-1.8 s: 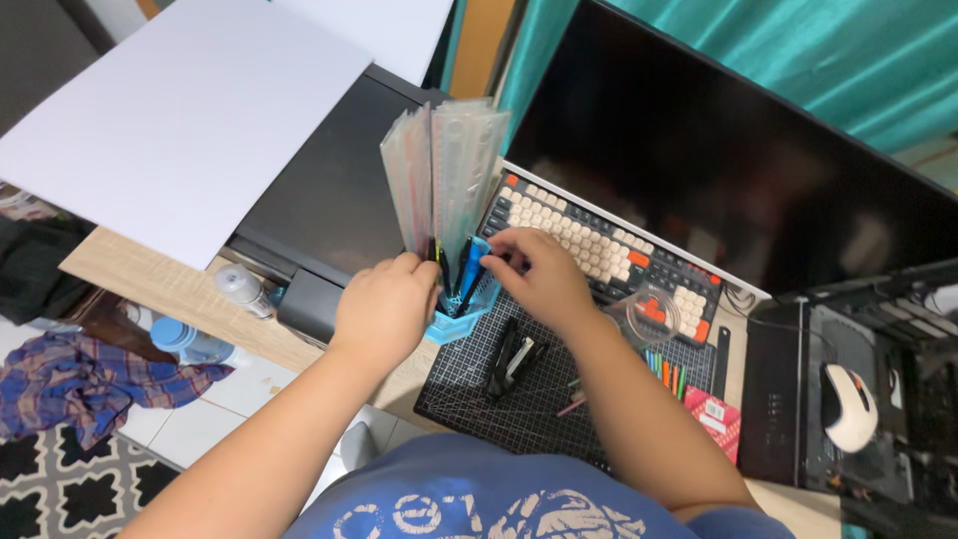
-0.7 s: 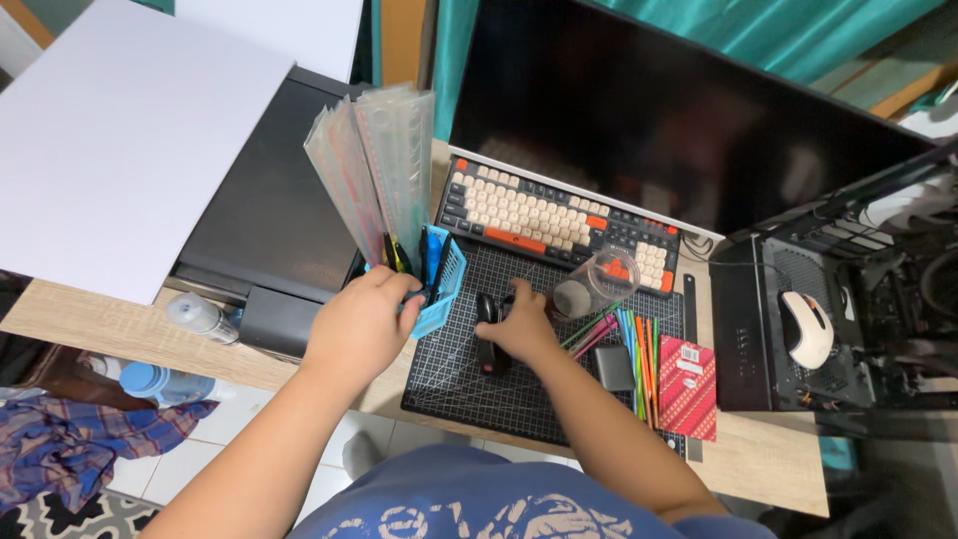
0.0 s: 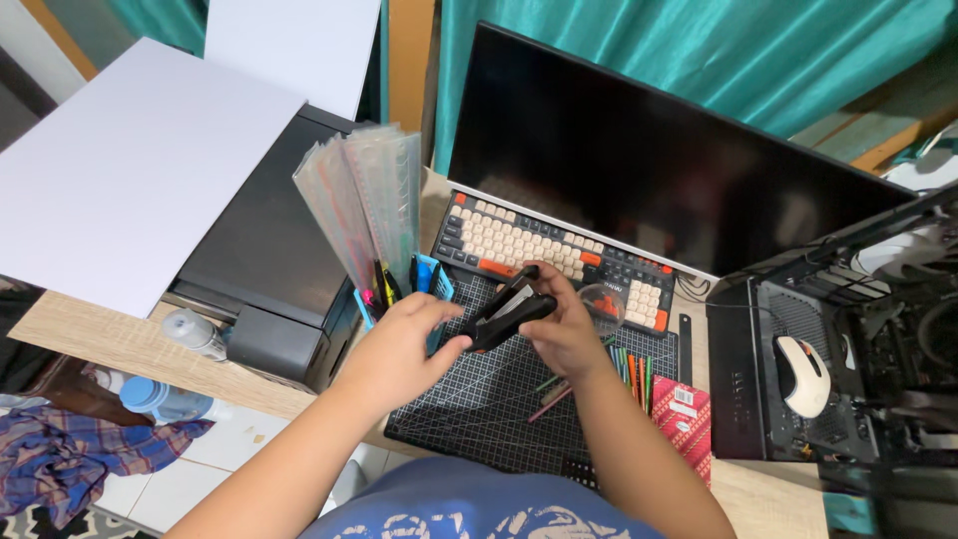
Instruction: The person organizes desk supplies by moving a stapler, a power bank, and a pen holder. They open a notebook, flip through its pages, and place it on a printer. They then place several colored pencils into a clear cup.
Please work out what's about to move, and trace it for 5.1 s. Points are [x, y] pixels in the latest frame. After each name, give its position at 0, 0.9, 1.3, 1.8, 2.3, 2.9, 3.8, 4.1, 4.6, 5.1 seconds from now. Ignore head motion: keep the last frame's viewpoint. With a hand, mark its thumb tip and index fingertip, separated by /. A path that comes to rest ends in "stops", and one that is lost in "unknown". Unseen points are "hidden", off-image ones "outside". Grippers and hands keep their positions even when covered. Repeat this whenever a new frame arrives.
black stapler: [506, 311] [379, 289] [323, 286] [423, 342] [523, 448] [380, 444] [351, 391] [356, 389] [354, 379] [359, 373]
blue mesh pen holder: [419, 296] [419, 296] [419, 296] [419, 296] [419, 296] [419, 296] [440, 318] [464, 317] stops
left hand: [465, 344]/[456, 315] [373, 333]/[360, 276] [318, 332]/[306, 273] [397, 371]/[402, 319] [484, 473]/[476, 423] [379, 471]/[346, 454] [356, 421]/[329, 402] [358, 415]/[330, 397] [358, 405]/[330, 387] [360, 404]/[330, 385]
right hand: [524, 330]/[528, 265] [431, 328]/[428, 227] [389, 328]/[384, 234] [461, 372]/[484, 319] [534, 476]/[537, 394] [465, 425]/[465, 372] [439, 337]/[462, 316] [465, 339]/[490, 319] [449, 377]/[481, 368] [378, 371]/[402, 338]

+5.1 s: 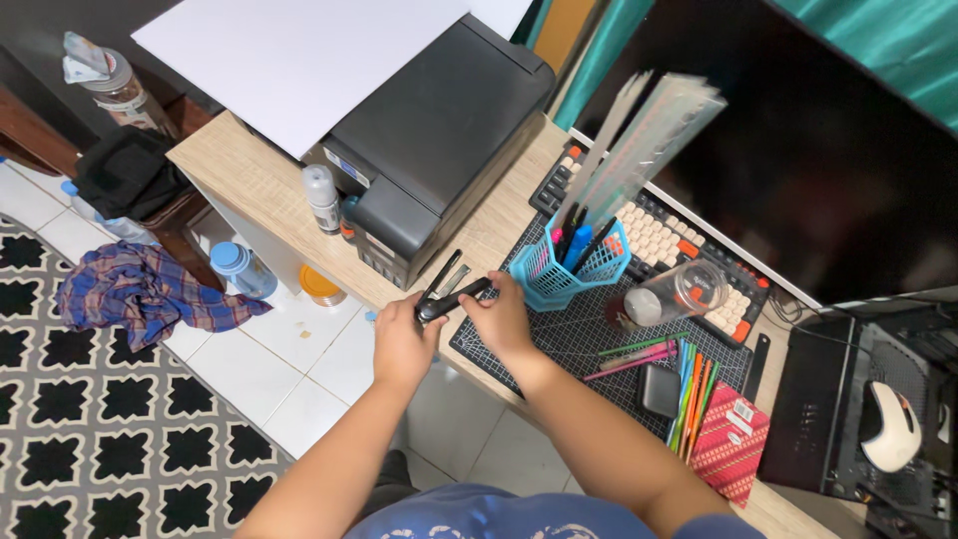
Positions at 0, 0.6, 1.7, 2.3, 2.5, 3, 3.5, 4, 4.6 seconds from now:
gray power bank: [660, 389] [660, 389] [660, 389] [660, 389] [660, 389] [650, 405] [628, 418] [640, 424] [637, 419]
lime green pen: hidden hidden hidden [712, 429] [712, 429] [712, 429] [712, 429] [714, 410] [692, 365]
left hand: [443, 320]/[420, 294] [432, 313]/[409, 308] [540, 356]/[522, 351] [636, 400]/[620, 391] [667, 423]/[670, 384] [674, 446]/[694, 398] [650, 461]/[673, 412] [675, 465]/[676, 411] [650, 404]/[652, 405]
right hand: [463, 297]/[492, 273] [464, 281]/[486, 265] [537, 365]/[548, 353] [713, 426]/[721, 416] [706, 436]/[713, 424] [699, 438]/[711, 422] [680, 416]/[694, 419] [707, 397]/[698, 402] [695, 369]/[674, 361]

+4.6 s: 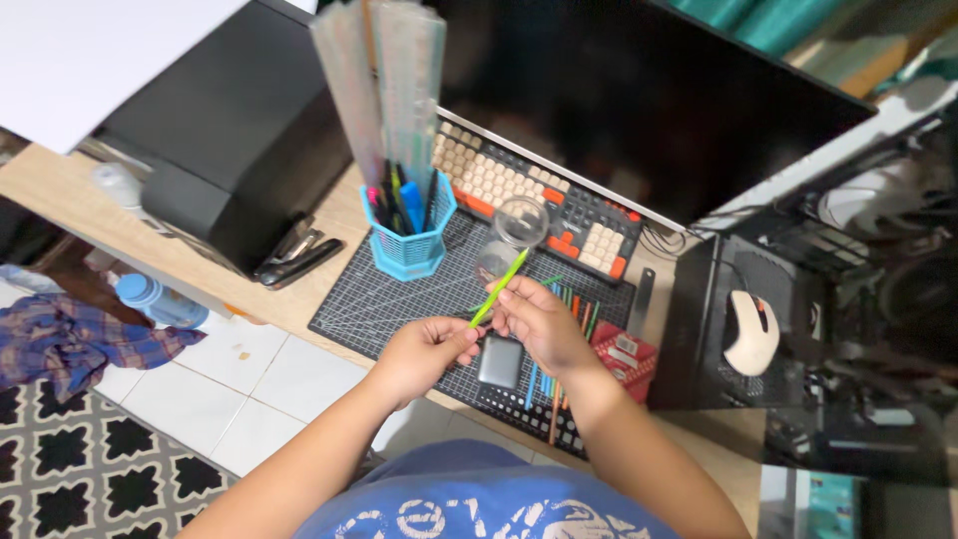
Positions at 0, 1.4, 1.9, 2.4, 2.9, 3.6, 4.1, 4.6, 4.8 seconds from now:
blue mesh pen holder: [407, 234] [386, 280] [375, 289] [376, 290] [391, 281] [386, 260] stops
lime green pen: [498, 289] [358, 263] [352, 274] [356, 271] stops
pink and clear pen: [513, 304] [513, 304] [513, 304] [513, 304] [513, 304] [513, 304] [515, 297] [536, 339] [525, 356]
left hand: [474, 337]/[483, 338] [340, 295]/[339, 276] [358, 301]/[349, 272] [358, 299]/[351, 272] [365, 296]/[353, 250] [493, 322]/[496, 314] [496, 309]/[488, 305] [516, 365]/[513, 353] [512, 388]/[509, 372]
right hand: [505, 293]/[488, 290] [381, 253]/[389, 247] [355, 270]/[364, 264] [350, 278]/[357, 275] [451, 284]/[451, 261] [588, 315]/[587, 305] [604, 346]/[603, 340] [589, 330]/[573, 322] [566, 342]/[554, 346]

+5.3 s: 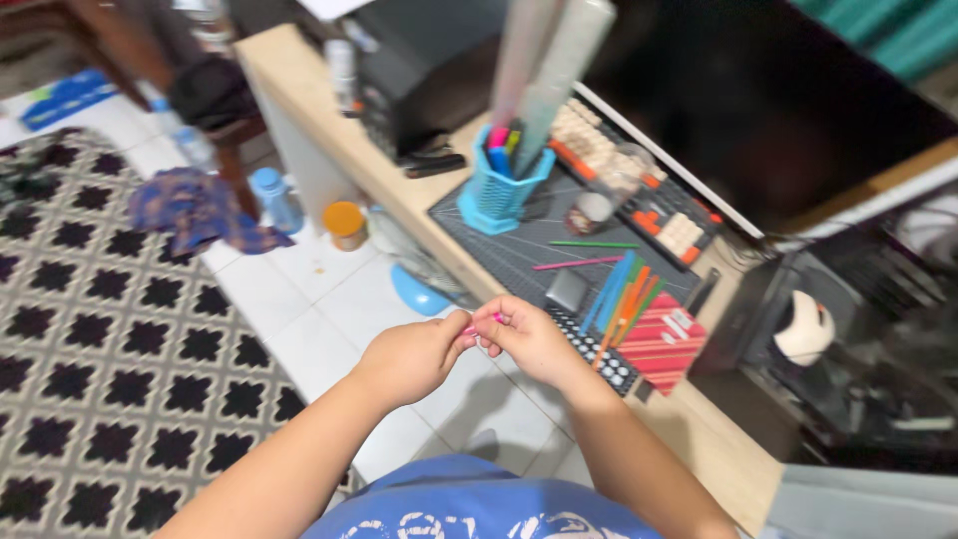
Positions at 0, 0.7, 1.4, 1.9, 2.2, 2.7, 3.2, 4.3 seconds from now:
pink and clear pen: [476, 328] [103, 461] outside [32, 273] [115, 209] [206, 170] [233, 163] [288, 206]
small pink pen cap: [498, 317] [289, 346] [194, 332] [203, 185] [208, 154] [262, 150] [271, 156] hidden
left hand: [471, 341]/[459, 335] [79, 431]/[143, 396] outside [9, 251]/[66, 239] [102, 209]/[145, 214] [194, 186]/[216, 174] [199, 165]/[228, 160] [256, 211]/[283, 194]
right hand: [481, 324]/[475, 322] [300, 332]/[287, 325] [205, 324]/[215, 311] [203, 191]/[202, 176] [228, 152]/[223, 146] [279, 150]/[276, 149] [285, 160]/[287, 155] [307, 199]/[295, 194]

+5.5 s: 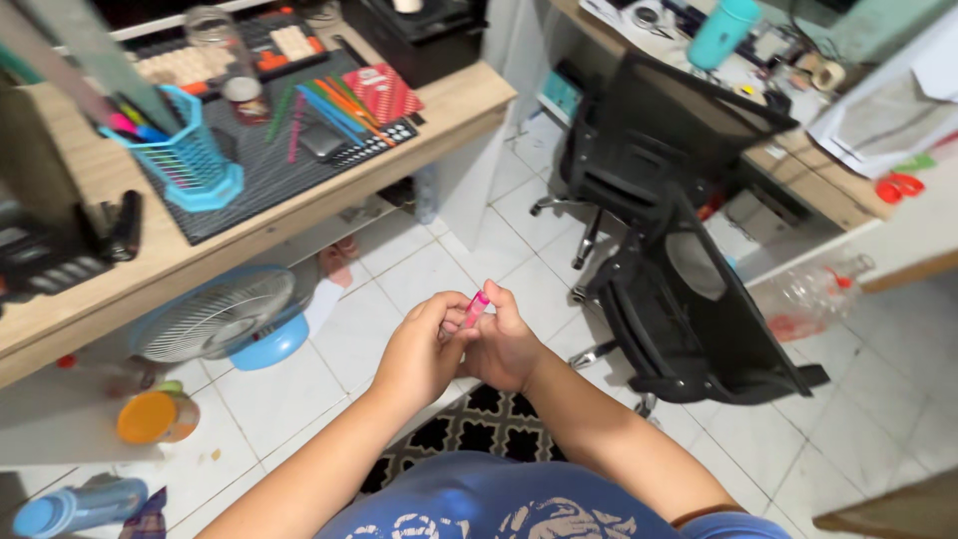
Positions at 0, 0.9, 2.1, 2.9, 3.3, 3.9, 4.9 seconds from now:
pink and clear pen: [474, 311] [642, 269] [586, 145] [580, 86] [578, 74] [599, 66] [562, 45]
left hand: [469, 333]/[470, 307] [638, 283]/[648, 260] [586, 156]/[588, 132] [597, 99]/[601, 98] [587, 77]/[590, 81] [612, 65]/[614, 74] [571, 42]/[572, 48]
right hand: [494, 278]/[439, 320] [664, 252]/[599, 257] [601, 120]/[553, 140] [612, 117]/[598, 128] [637, 114]/[627, 109] [644, 98]/[643, 91] [622, 69]/[613, 68]

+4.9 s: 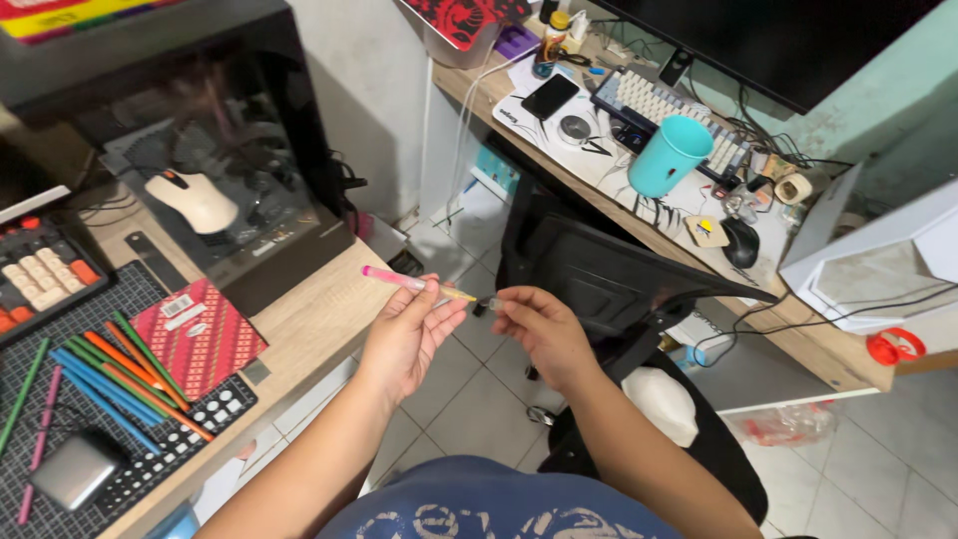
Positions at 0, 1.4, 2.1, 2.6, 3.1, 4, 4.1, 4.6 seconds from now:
pink and clear pen: [418, 284] [193, 391] [196, 451] [179, 406] [102, 482] outside outside outside
left hand: [428, 283]/[435, 280] [224, 368]/[234, 358] [216, 446]/[141, 443] outside outside outside outside outside
right hand: [513, 305]/[502, 295] [276, 335]/[265, 332] [167, 374]/[165, 409] [138, 310]/[172, 370] [32, 401]/[28, 464] outside outside outside

